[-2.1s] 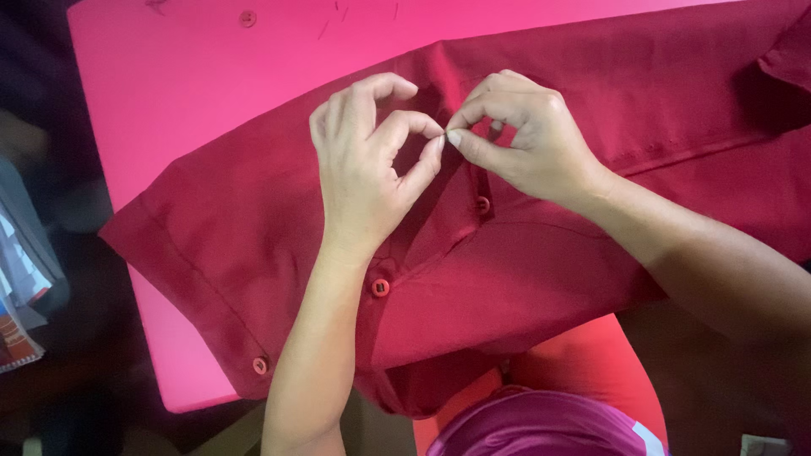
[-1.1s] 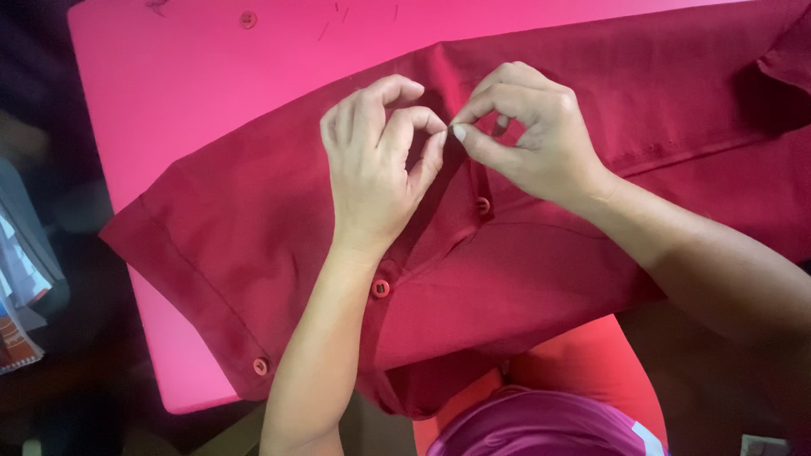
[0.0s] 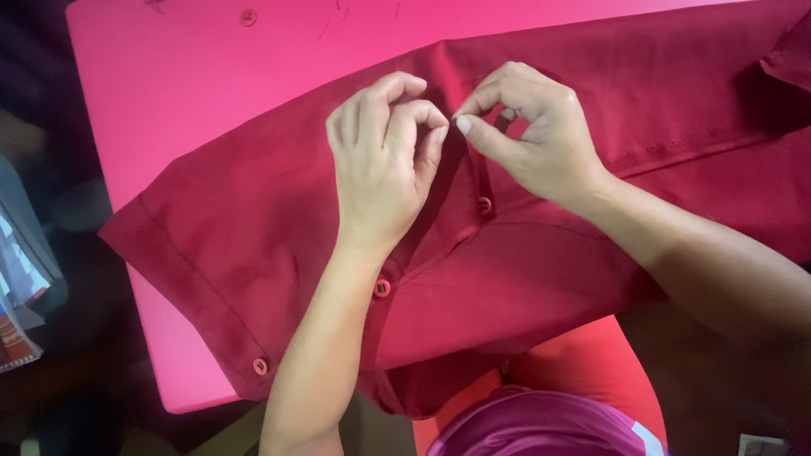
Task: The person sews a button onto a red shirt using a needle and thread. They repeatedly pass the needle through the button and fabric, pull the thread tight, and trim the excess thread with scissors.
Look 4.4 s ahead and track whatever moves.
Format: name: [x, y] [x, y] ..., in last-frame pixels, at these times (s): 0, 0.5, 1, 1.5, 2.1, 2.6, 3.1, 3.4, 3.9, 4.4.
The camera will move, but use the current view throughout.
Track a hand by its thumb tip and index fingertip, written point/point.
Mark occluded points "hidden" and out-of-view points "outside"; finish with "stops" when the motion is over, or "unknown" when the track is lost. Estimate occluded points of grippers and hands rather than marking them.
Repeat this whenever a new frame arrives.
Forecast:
dark red sewing thread: [452, 120] [459, 124] [452, 115] [456, 111] [420, 128] [416, 134] [440, 128] [437, 130] [428, 135] [431, 123]
left hand: [442, 124]/[432, 122] [455, 147]/[442, 140] [430, 118]/[428, 122] [430, 129]/[431, 114] [374, 101]/[361, 94] [325, 87]/[315, 79] [404, 116]/[424, 125] [419, 133]/[418, 136] [406, 114]/[414, 128] [395, 108]/[405, 113]
right hand: [465, 121]/[469, 117] [470, 114]/[475, 109] [475, 113]/[477, 113] [476, 105]/[471, 112] [458, 133]/[441, 124] [452, 137]/[449, 138] [456, 128]/[455, 127] [454, 126]/[453, 125] [451, 138]/[444, 133] [458, 121]/[454, 117]

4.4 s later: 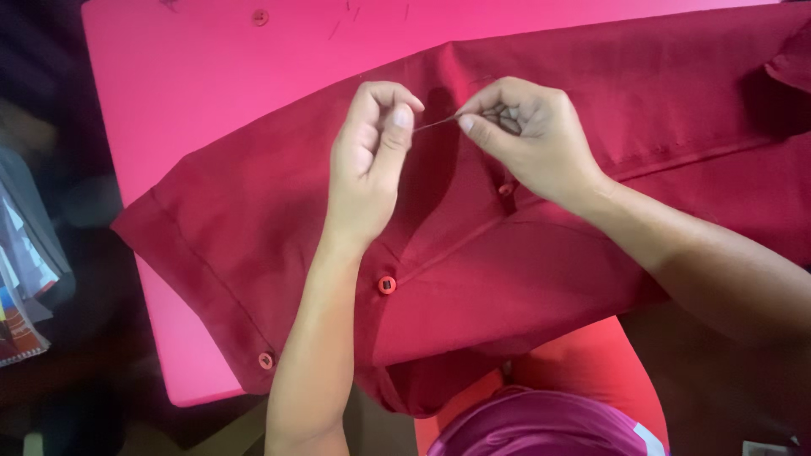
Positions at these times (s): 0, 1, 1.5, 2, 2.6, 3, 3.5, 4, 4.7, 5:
dark red sewing thread: [440, 122] [461, 119] [439, 132] [454, 126] [449, 129] [449, 130] [459, 131] [450, 128] [447, 134] [452, 136]
left hand: [406, 107]/[415, 111] [449, 136]/[448, 136] [407, 115]/[423, 106] [447, 135]/[440, 122] [439, 134]/[432, 133] [443, 135]/[433, 132] [453, 145]/[445, 141] [448, 140]/[440, 136] [446, 145]/[439, 144] [449, 150]/[440, 150]
right hand: [467, 120]/[463, 117] [475, 115]/[471, 115] [458, 142]/[456, 137] [464, 129]/[458, 130] [460, 136]/[455, 128] [462, 135]/[455, 129] [466, 126]/[462, 120] [464, 135]/[463, 127] [458, 144]/[460, 138] [464, 142]/[466, 139]

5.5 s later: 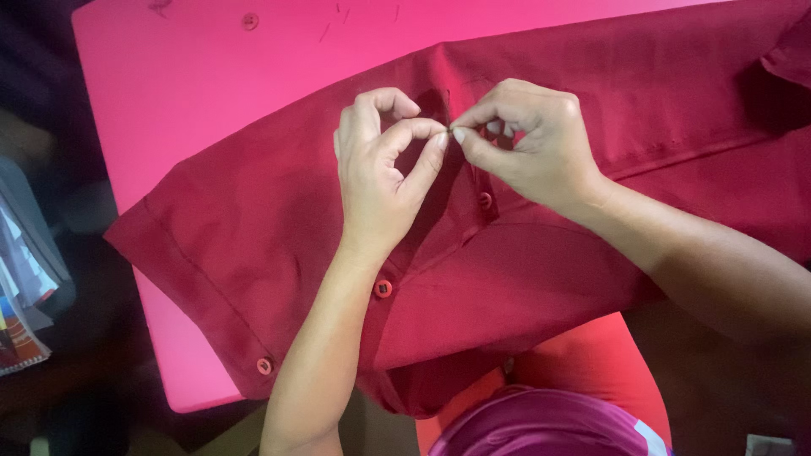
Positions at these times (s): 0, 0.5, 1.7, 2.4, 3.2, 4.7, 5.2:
left hand: [447, 142]/[439, 138] [439, 146]/[431, 143] [448, 149]/[440, 147] [445, 147]/[435, 143] [449, 146]/[438, 144] [442, 145]/[435, 145] [440, 137]/[424, 129]
right hand: [461, 131]/[461, 130] [474, 121]/[483, 114] [464, 140]/[469, 136] [456, 141]/[461, 129] [465, 134]/[470, 130] [457, 134]/[468, 131] [463, 123]/[468, 122]

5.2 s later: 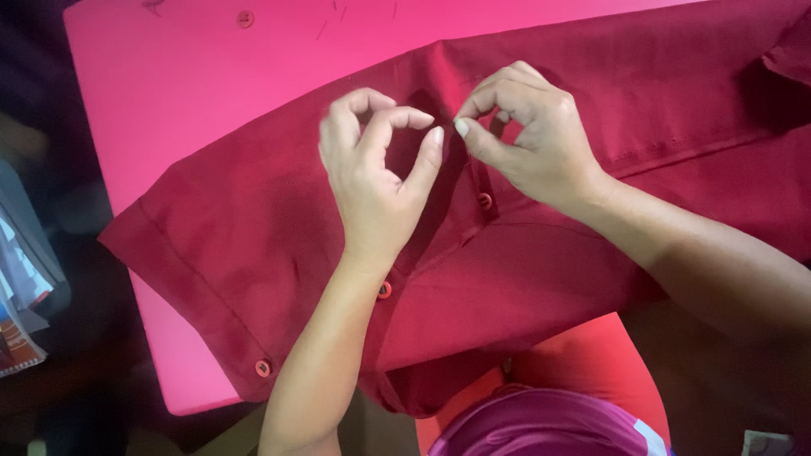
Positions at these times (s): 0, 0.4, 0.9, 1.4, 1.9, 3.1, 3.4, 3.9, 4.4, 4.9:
dark red sewing thread: [455, 124] [450, 126] [448, 130] [447, 129] [452, 138] [439, 134] [436, 126] [447, 125] [440, 130] [444, 134]
left hand: [440, 136]/[423, 128] [445, 139]/[436, 130] [443, 139]/[435, 136] [445, 143]/[437, 141] [439, 141]/[431, 138] [426, 135]/[418, 131] [427, 129]/[418, 125] [427, 132]/[419, 129] [437, 140]/[425, 139] [435, 145]/[423, 144]
right hand: [462, 122]/[467, 121] [462, 131]/[464, 123] [458, 135]/[465, 129] [458, 134]/[463, 132] [467, 103]/[464, 85] [454, 156]/[448, 99] [462, 129]/[436, 122] [472, 97]/[463, 78] [454, 131]/[455, 127] [454, 128]/[463, 117]

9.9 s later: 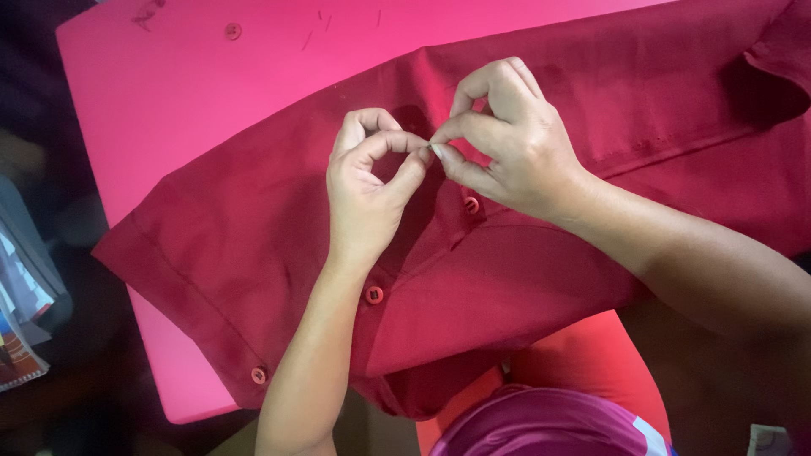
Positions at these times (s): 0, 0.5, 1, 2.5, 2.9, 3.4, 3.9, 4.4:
left hand: [428, 155]/[424, 151] [424, 161]/[422, 155] [423, 150]/[422, 145] [431, 154]/[421, 151] [433, 153]/[425, 148] [434, 156]/[424, 152] [431, 157]/[427, 152] [438, 152]/[436, 120]
right hand: [441, 144]/[446, 137] [439, 149]/[444, 140] [453, 135]/[455, 115] [440, 132]/[455, 128] stops

